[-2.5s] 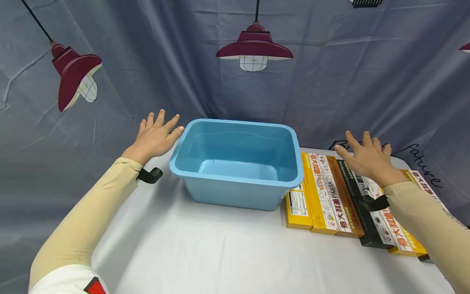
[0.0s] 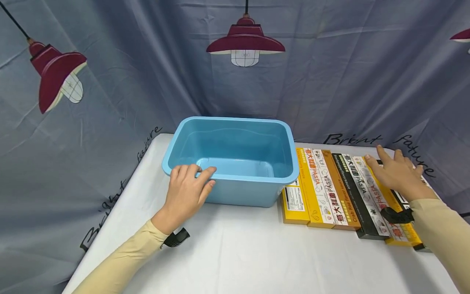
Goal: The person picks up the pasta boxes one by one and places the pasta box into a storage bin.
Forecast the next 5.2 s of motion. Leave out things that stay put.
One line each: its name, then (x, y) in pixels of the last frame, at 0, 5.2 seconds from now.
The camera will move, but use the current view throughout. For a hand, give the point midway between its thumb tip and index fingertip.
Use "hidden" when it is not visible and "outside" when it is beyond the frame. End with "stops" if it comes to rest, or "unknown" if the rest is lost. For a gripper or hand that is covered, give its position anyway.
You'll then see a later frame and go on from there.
right hand: (381, 150) (467, 197)

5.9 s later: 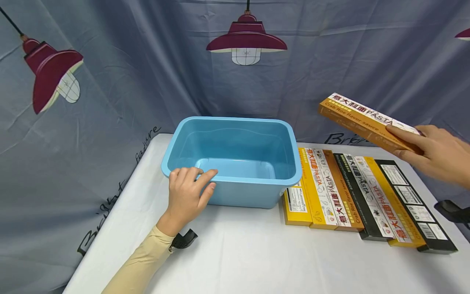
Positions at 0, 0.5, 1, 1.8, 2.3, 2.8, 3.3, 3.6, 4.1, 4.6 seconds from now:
orange and white pasta box: (373, 125) (322, 114) (269, 123) (232, 136) (227, 141) (227, 150) (228, 154) (230, 155) (231, 155) (238, 164)
right hand: (403, 139) (346, 124) (295, 129) (252, 136) (243, 141) (240, 149) (241, 153) (246, 155) (247, 157) (246, 150)

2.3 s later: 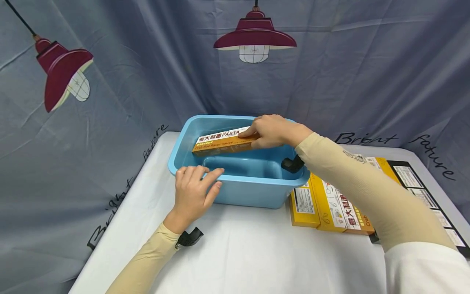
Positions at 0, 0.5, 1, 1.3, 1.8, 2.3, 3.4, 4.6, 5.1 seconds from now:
orange and white pasta box: (234, 140) (233, 149) (235, 154) (237, 154) (237, 155) (244, 164) stops
right hand: (250, 140) (246, 148) (248, 153) (252, 155) (253, 156) (253, 150) (294, 124) unknown

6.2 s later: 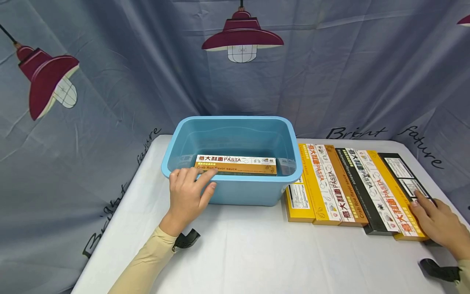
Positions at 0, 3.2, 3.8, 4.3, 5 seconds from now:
black pasta box with white labels: (416, 194) hidden (430, 206) (431, 180) (406, 138)

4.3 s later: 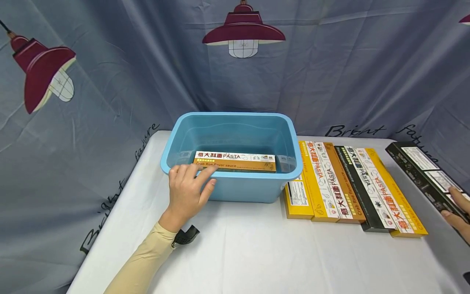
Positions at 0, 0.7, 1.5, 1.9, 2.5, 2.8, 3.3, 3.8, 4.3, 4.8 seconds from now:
black pasta box with white labels: (430, 179) (407, 137) (328, 118) (292, 120) (242, 137) (230, 145) (223, 153) (225, 157) (227, 160) (228, 161)
right hand: (458, 194) (431, 147) (352, 127) (318, 131) (266, 145) (254, 152) (244, 159) (243, 163) stops

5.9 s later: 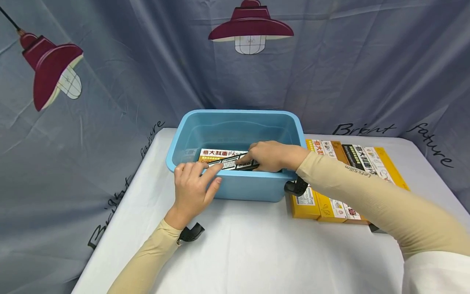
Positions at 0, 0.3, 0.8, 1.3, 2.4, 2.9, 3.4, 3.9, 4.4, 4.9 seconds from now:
black pasta box with white labels: (235, 163) (236, 164) (237, 167) (243, 169) stops
right hand: (246, 170) (248, 171) (252, 175) (253, 170) (313, 141) (381, 159) (404, 182) (402, 191) (401, 195) (401, 196)

